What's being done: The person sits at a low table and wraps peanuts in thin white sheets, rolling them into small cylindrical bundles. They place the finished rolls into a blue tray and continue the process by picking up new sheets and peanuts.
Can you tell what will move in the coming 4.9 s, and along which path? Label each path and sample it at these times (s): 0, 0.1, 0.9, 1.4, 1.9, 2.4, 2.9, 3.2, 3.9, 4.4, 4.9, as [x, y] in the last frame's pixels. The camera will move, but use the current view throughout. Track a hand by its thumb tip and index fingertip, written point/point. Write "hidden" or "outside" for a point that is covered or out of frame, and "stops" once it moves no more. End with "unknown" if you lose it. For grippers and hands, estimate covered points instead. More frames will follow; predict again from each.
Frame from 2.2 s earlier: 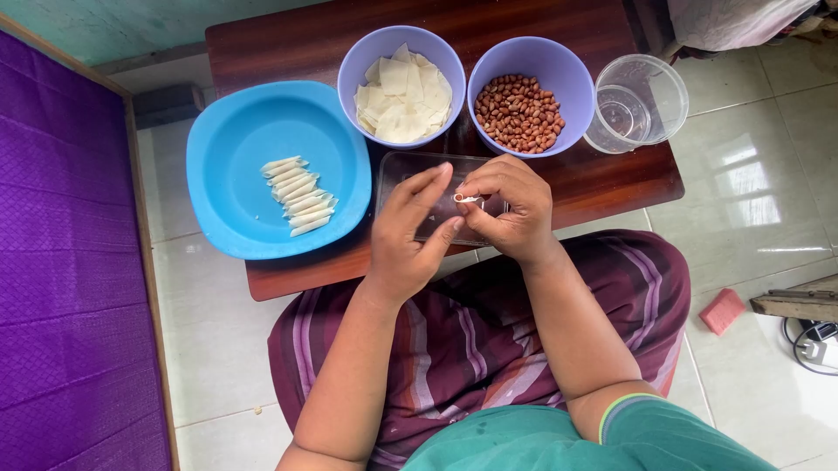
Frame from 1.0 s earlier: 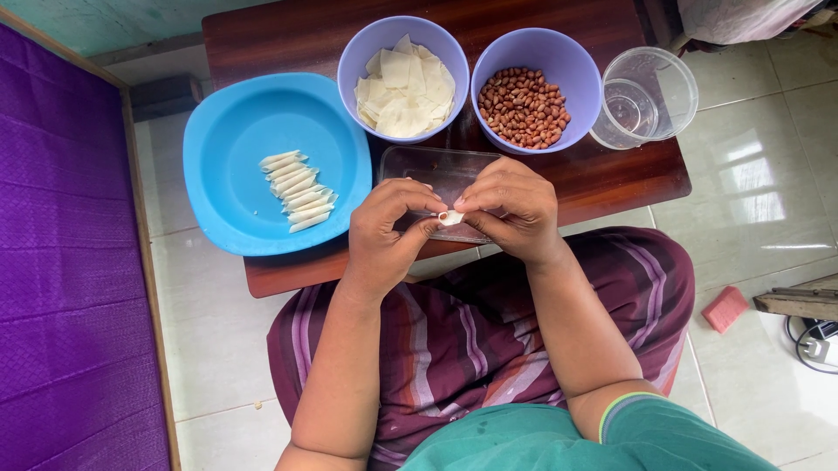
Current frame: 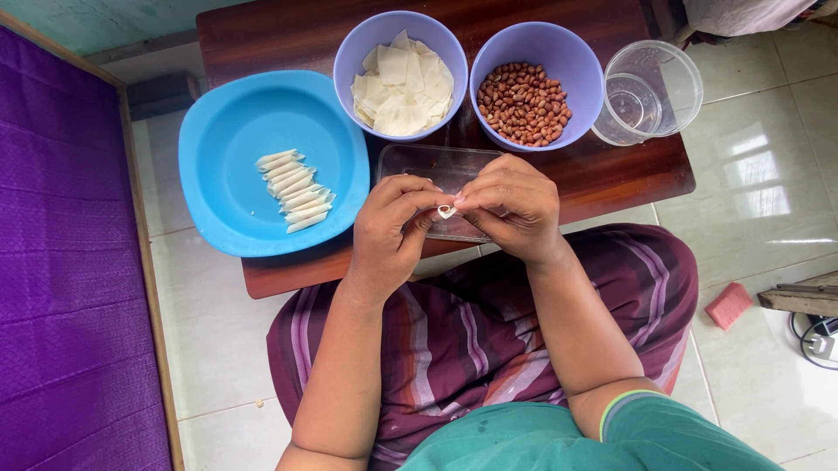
white sheet rolled around peanuts: [446, 212] [446, 211] [449, 210] [456, 201] [459, 196] [456, 199] [452, 210] [452, 209] [453, 210] [458, 213] [456, 218]
left hand: [443, 206]/[451, 200] [442, 205]/[451, 201] [446, 206]/[455, 197] [452, 207]/[460, 177] [460, 208]/[462, 171] [464, 220]/[446, 178] [466, 228]/[448, 179] [461, 218]/[446, 177] [460, 217]/[448, 178] [461, 225]/[453, 177] [465, 234]/[455, 182]
right hand: [449, 202]/[460, 207] [451, 202]/[460, 207] [450, 201]/[461, 205] [455, 195]/[462, 189] [457, 195]/[461, 192] [453, 203]/[461, 201] [452, 216]/[464, 217] [452, 211]/[464, 216] [451, 210]/[467, 216] [452, 217]/[476, 215] [451, 232]/[475, 213]

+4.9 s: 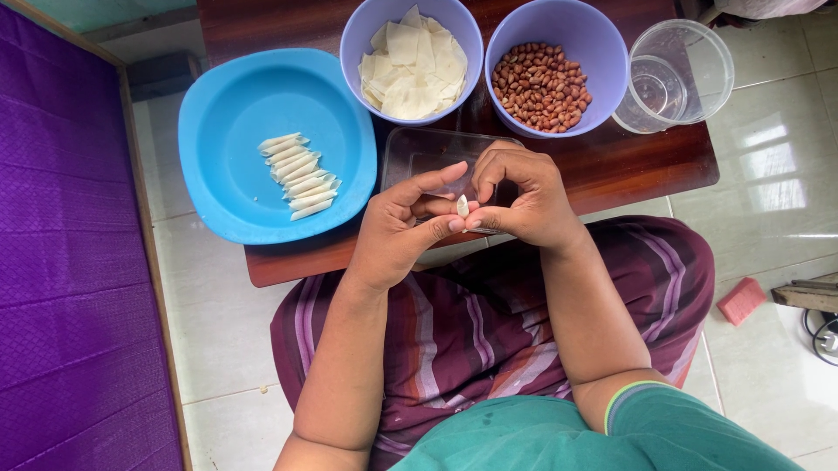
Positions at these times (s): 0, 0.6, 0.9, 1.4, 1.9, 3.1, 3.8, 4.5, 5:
white sheet rolled around peanuts: [463, 209] [452, 187] [449, 189] [450, 192] [452, 193] [446, 193] stops
left hand: [473, 226]/[464, 170] [445, 186]/[446, 143] [445, 187]/[447, 140] [445, 189]/[451, 143] [444, 188]/[453, 143] [442, 192]/[451, 147] stops
right hand: [458, 224]/[484, 204] [459, 192]/[463, 179] [458, 191]/[458, 188] [454, 191]/[462, 194] [453, 193]/[469, 197] [448, 196]/[457, 190] [451, 197]/[466, 197] [453, 194]/[465, 200] [453, 188]/[463, 188]

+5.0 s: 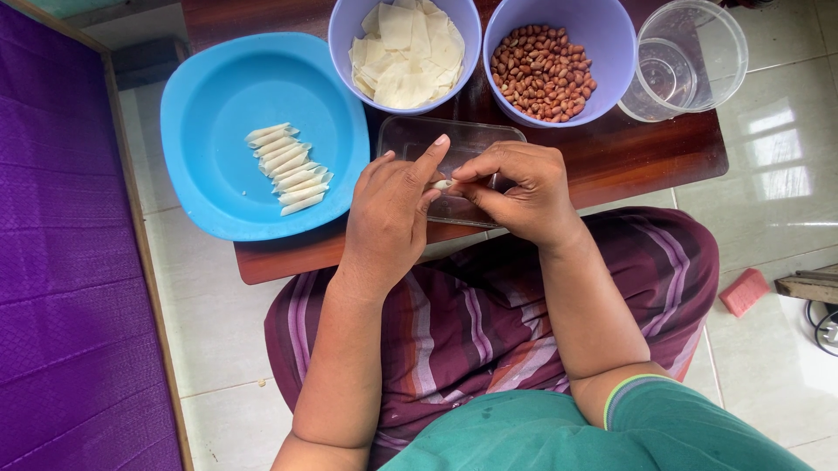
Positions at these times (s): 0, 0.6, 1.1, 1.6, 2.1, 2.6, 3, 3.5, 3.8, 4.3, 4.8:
white sheet rolled around peanuts: [443, 184] [442, 185] [442, 183] [445, 184] [446, 185] [438, 186] [442, 187] [441, 187] [439, 187] [440, 188] [425, 185]
left hand: [435, 185]/[445, 138] [436, 184]/[444, 139] [433, 183]/[439, 136] [434, 184]/[440, 139] [434, 185]/[439, 141] [435, 184]/[440, 143] [438, 185]/[444, 145] [435, 186]/[444, 147] [432, 186]/[441, 148] [433, 188]/[435, 146] [423, 189]/[403, 129]
right hand: [451, 181]/[461, 181] [449, 182]/[461, 181] [450, 181]/[457, 174] [453, 183]/[457, 172] [442, 191]/[447, 166] [442, 187]/[451, 186] [444, 190]/[458, 191] [442, 190]/[455, 190] [447, 190]/[455, 182] [445, 193]/[453, 170] [448, 195]/[455, 164]

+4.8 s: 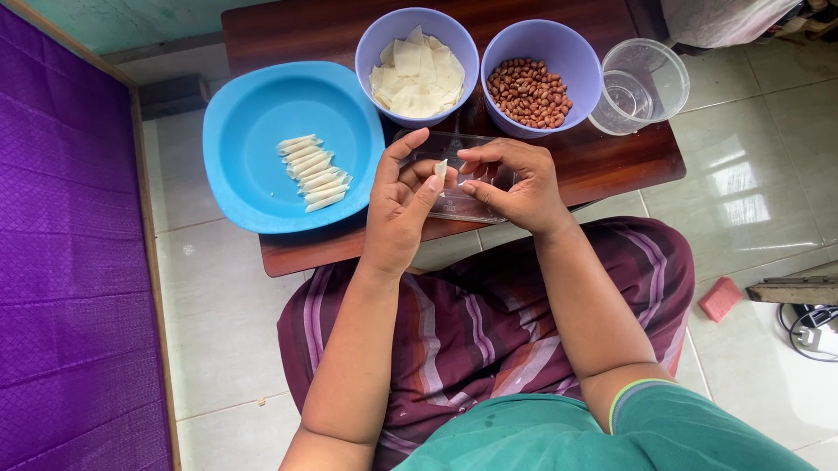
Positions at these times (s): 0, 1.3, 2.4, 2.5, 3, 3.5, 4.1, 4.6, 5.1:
white sheet rolled around peanuts: [440, 174] [449, 170] [457, 163] [456, 162] [455, 160] [451, 165] [452, 168] [454, 168] [458, 170]
left hand: [438, 177]/[421, 129] [449, 174]/[434, 143] [461, 168]/[442, 144] [460, 168]/[443, 144] [457, 166]/[444, 142] [455, 168]/[443, 144] [457, 171]/[445, 147] [462, 172]/[450, 152] [469, 177]/[456, 156]
right hand: [458, 187]/[463, 160] [455, 192]/[467, 184] [471, 169]/[475, 167] [471, 166]/[475, 167] [468, 163]/[472, 160] [471, 166]/[473, 167] stops

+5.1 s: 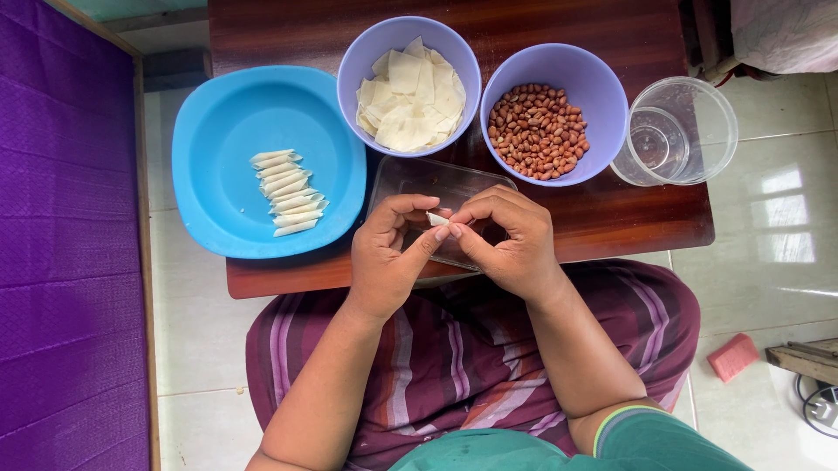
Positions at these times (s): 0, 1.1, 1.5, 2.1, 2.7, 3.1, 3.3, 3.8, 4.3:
left hand: [450, 229]/[439, 205] [445, 235]/[433, 198] [441, 238]/[434, 200] [435, 229]/[416, 192] [437, 228]/[412, 200] [439, 232]/[422, 204] [439, 233]/[423, 204] [439, 233]/[427, 201] [440, 234]/[428, 200]
right hand: [451, 222]/[456, 226] [443, 233]/[446, 218] [443, 238]/[445, 219] [443, 235]/[447, 217] [439, 243]/[443, 225] [436, 244]/[441, 237] [436, 244]/[441, 237] [440, 241]/[445, 236] [444, 236]/[449, 229]

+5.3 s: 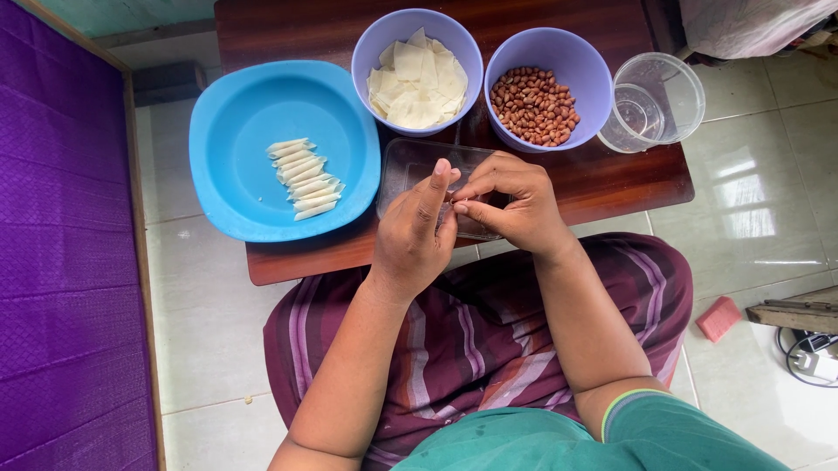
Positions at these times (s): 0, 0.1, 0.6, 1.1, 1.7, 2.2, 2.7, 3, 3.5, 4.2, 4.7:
left hand: [449, 200]/[446, 157] [449, 200]/[445, 158] [449, 201]/[444, 158] [450, 202]/[442, 159] [448, 200]/[440, 159] [450, 203]/[442, 162] [451, 204]/[415, 147] [452, 204]/[382, 136] [453, 208]/[405, 140] [458, 206]/[422, 144] [453, 205]/[418, 145]

